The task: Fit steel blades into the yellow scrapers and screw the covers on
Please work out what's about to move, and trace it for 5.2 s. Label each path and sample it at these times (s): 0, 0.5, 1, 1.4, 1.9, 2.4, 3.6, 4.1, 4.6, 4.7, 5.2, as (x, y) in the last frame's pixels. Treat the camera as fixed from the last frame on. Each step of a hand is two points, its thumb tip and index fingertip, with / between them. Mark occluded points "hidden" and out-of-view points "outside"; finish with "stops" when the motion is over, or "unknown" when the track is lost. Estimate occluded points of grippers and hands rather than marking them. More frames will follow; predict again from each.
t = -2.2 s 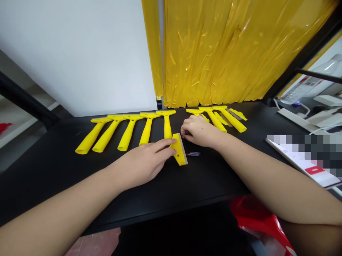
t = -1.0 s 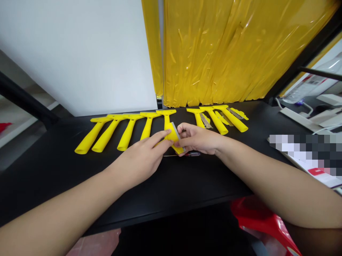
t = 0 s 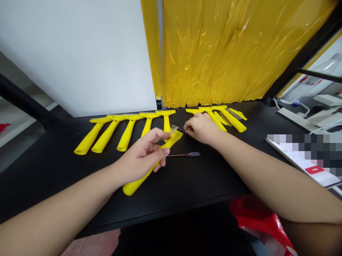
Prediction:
yellow scraper with blade and cover: (153, 162) (146, 154) (147, 154) (147, 154) (144, 154) (143, 151) (145, 150) (145, 150) stops
small red-handled screwdriver: (183, 155) (183, 155) (183, 155) (183, 155) (182, 155) (192, 129) (183, 122) stops
small metal screw: hidden hidden hidden hidden (176, 130) (167, 123) (162, 122) hidden hidden hidden hidden
left hand: (170, 149)/(170, 141) (161, 136)/(158, 126) (162, 138)/(160, 127) (163, 139)/(160, 129) (158, 137)/(159, 125) (156, 133)/(148, 123) (157, 133)/(146, 125) (157, 133)/(146, 127) (158, 133)/(147, 128) stops
right hand: (187, 131)/(186, 133) (186, 125)/(186, 127) (178, 135)/(177, 134) (176, 137)/(182, 126) (192, 157)/(191, 147) (200, 138)/(202, 138) (191, 128)/(191, 125) (186, 128)/(188, 125) (186, 126)/(189, 127) (187, 121)/(191, 129) (185, 122)/(189, 129)

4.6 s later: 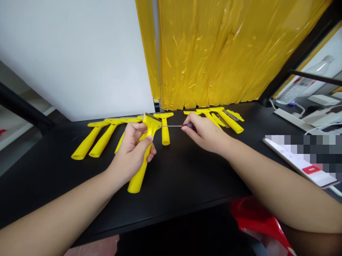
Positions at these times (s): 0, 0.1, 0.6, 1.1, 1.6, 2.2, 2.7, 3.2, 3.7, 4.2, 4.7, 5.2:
yellow scraper with blade and cover: (144, 154) (144, 156) (144, 156) (144, 154) (145, 155) (142, 154) (144, 157) (145, 160) (152, 168) (154, 170) (149, 166) (148, 164)
small red-handled screwdriver: (181, 126) (181, 127) (181, 127) (180, 129) (180, 128) (187, 120) (182, 129) (182, 130) (181, 133) (182, 134) (186, 126) (185, 131)
small metal screw: hidden hidden hidden hidden hidden hidden hidden (173, 135) (178, 144) (182, 152) (178, 146) (175, 142)
small metal screw: (181, 129) (181, 129) (181, 129) (181, 129) (181, 129) (181, 129) (182, 124) (184, 119) (171, 138) (169, 138) (166, 138) (163, 135)
left hand: (156, 137)/(145, 132) (157, 138)/(146, 132) (157, 138)/(147, 132) (157, 138)/(146, 131) (156, 138)/(146, 132) (154, 136)/(142, 128) (156, 136)/(150, 130) (161, 140)/(156, 133) (170, 147)/(165, 141) (172, 152)/(170, 147) (167, 147)/(166, 141) (164, 145)/(161, 138)
right hand: (184, 129)/(186, 129) (184, 124)/(189, 131) (183, 125)/(187, 132) (181, 125)/(188, 137) (179, 127)/(187, 136) (189, 123)/(188, 129) (184, 129)/(183, 130) (184, 122)/(184, 123) (173, 139)/(174, 141) (172, 144)/(181, 143) (191, 133)/(193, 128) (190, 135)/(191, 133)

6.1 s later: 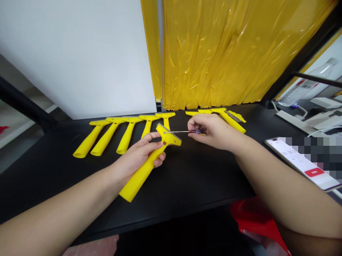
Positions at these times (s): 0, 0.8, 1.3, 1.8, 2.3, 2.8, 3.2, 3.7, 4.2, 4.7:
yellow scraper with blade and cover: (149, 164) (149, 158) (148, 154) (148, 153) (148, 153) (148, 153) (148, 153) (148, 152) (150, 157) (149, 148)
small red-handled screwdriver: (186, 132) (179, 130) (179, 130) (179, 130) (178, 129) (179, 126) (179, 128) (181, 132) (178, 133) (179, 135)
left hand: (165, 144)/(160, 137) (163, 142)/(152, 135) (159, 140)/(151, 132) (160, 139)/(150, 130) (162, 142)/(151, 132) (161, 141)/(152, 129) (159, 140)/(153, 128) (159, 142)/(155, 127) (160, 143)/(157, 130) (158, 146)/(157, 129)
right hand: (192, 135)/(193, 134) (184, 133)/(184, 130) (181, 135)/(186, 133) (182, 130)/(187, 139) (183, 131)/(184, 133) (183, 132)/(184, 129) (183, 131)/(186, 134) (181, 129)/(191, 140) (181, 136)/(183, 142) (180, 135)/(188, 145)

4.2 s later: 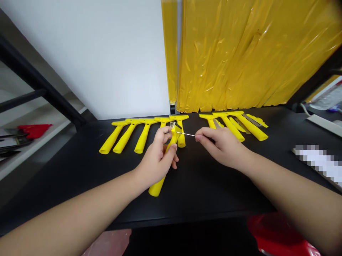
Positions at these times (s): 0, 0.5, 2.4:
yellow scraper with blade and cover: (166, 156) (166, 148) hidden
small red-handled screwdriver: (193, 135) (196, 137) (224, 105)
right hand: (197, 138)/(198, 144) (197, 137)/(205, 148) (223, 111)/(222, 115)

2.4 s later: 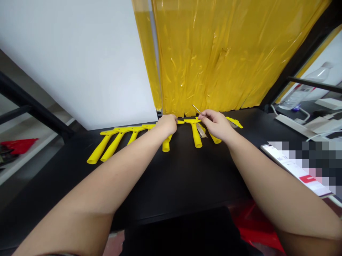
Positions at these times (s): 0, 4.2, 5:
small red-handled screwdriver: (200, 112) (197, 117) (198, 119)
right hand: (200, 118)/(200, 121) (198, 123)/(197, 129) (193, 130)/(197, 126)

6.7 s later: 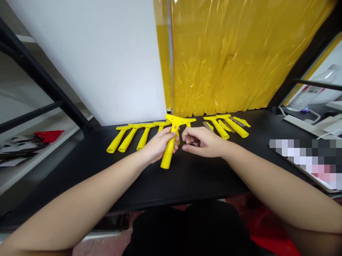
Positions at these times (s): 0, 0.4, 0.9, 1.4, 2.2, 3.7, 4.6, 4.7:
small red-handled screwdriver: (191, 143) (198, 156) (205, 156) stops
yellow scraper without blade: (171, 143) (164, 150) (167, 152) (168, 156) (170, 157) (169, 158) (167, 156) (167, 156)
steel blade: (208, 126) (208, 126) (208, 126) (207, 126) (201, 135) (201, 136) (201, 127) (200, 129)
left hand: (179, 134)/(179, 133) (177, 145)/(176, 139) (179, 150)/(179, 147) (179, 153)/(179, 146) (180, 157)/(181, 150) (180, 157)/(181, 151) (174, 148)/(178, 144) (175, 148)/(178, 144)
right hand: (184, 150)/(188, 145) (201, 158)/(203, 158) (209, 128)/(211, 128) (207, 130)/(211, 130) (206, 139)/(204, 136) (207, 137)/(203, 134) (199, 126)/(203, 124) (197, 127)/(202, 126)

